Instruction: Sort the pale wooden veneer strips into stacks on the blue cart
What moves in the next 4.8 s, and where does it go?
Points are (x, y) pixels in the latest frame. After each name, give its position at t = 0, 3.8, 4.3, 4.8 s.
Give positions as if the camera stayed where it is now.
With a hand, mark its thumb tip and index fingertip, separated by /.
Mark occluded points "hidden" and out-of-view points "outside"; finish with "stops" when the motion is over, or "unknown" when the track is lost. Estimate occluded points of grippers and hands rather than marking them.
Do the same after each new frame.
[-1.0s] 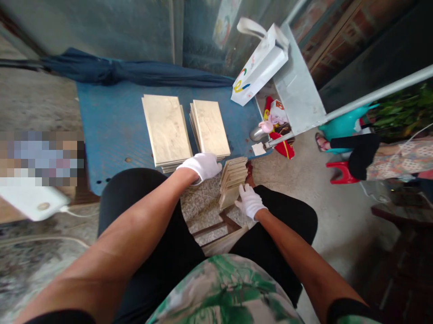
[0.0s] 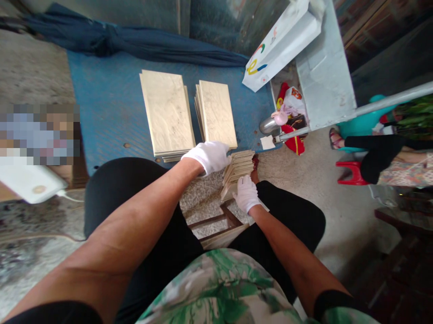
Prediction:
pale rectangular tile: (231, 192) (240, 148) (241, 121) (242, 110)
pale rectangular tile: hidden (234, 154) (206, 127) (206, 127)
left hand: (233, 158)/(224, 155) (250, 127)/(254, 133) (198, 89)/(215, 110) (201, 91)/(212, 109)

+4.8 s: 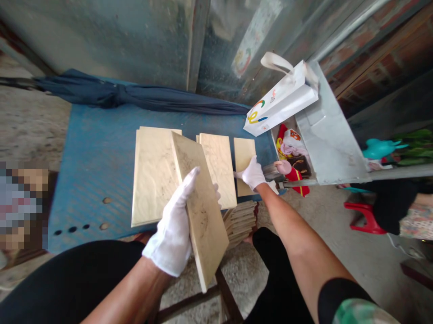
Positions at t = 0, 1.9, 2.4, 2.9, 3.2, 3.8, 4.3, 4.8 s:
pale rectangular tile: (245, 160) (240, 175) (240, 175) hidden hidden hidden hidden hidden
pale rectangular tile: (202, 209) (230, 233) (270, 192) (246, 169) (240, 163) (240, 170) (240, 177) (240, 177)
right hand: (233, 175)/(255, 156) (220, 248)/(222, 196) (272, 193)/(260, 192) unknown

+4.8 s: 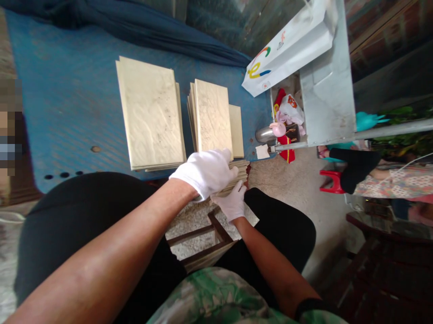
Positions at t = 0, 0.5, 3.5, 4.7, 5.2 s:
left hand: (238, 168)/(225, 162) (237, 174)/(226, 167) (242, 180)/(232, 181) (234, 186)/(228, 186) (234, 173)/(223, 170)
right hand: (213, 195)/(242, 180) (218, 191)/(241, 179) (233, 137)/(250, 128) (240, 137)/(252, 135) (222, 188)/(248, 174)

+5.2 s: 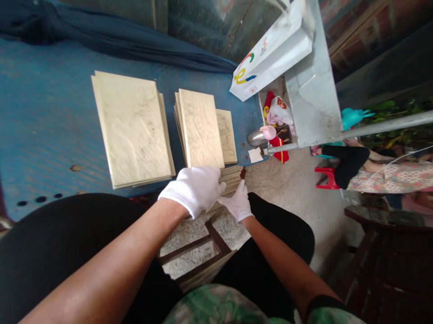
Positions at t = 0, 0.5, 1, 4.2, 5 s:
left hand: (225, 183)/(214, 180) (224, 186)/(213, 185) (225, 190)/(215, 188) (201, 129)/(205, 137) (191, 130)/(204, 140)

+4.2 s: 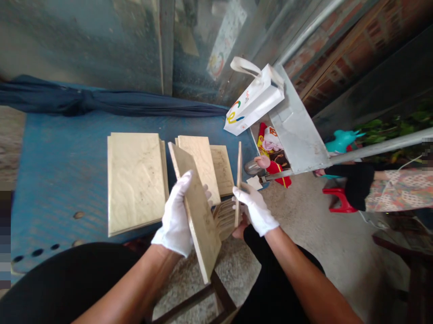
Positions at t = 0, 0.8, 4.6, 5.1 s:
pale rectangular tile: (197, 211) (192, 218) (221, 170) (221, 170)
left hand: (193, 175)/(199, 178) (186, 174)/(198, 181) (224, 188)/(218, 183) unknown

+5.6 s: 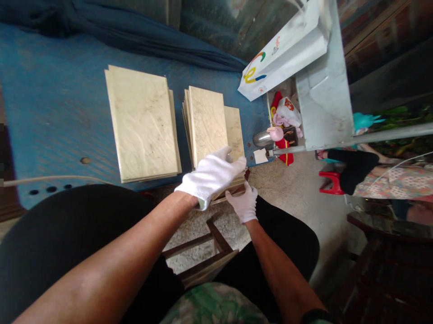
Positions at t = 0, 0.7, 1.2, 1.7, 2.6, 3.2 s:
pale rectangular tile: hidden (279, 213) (240, 201) (229, 177) (231, 141) (232, 128)
pale rectangular tile: hidden hidden (228, 200) (220, 176) (221, 169) (214, 168)
left hand: (247, 162)/(240, 160) (255, 249)/(264, 184) (242, 156)/(258, 174) (226, 146)/(229, 141) (217, 127)/(231, 139) (208, 127)/(228, 141)
right hand: (228, 192)/(246, 182) (278, 218)/(300, 186) (267, 153)/(266, 142) (214, 191)/(238, 161) unknown

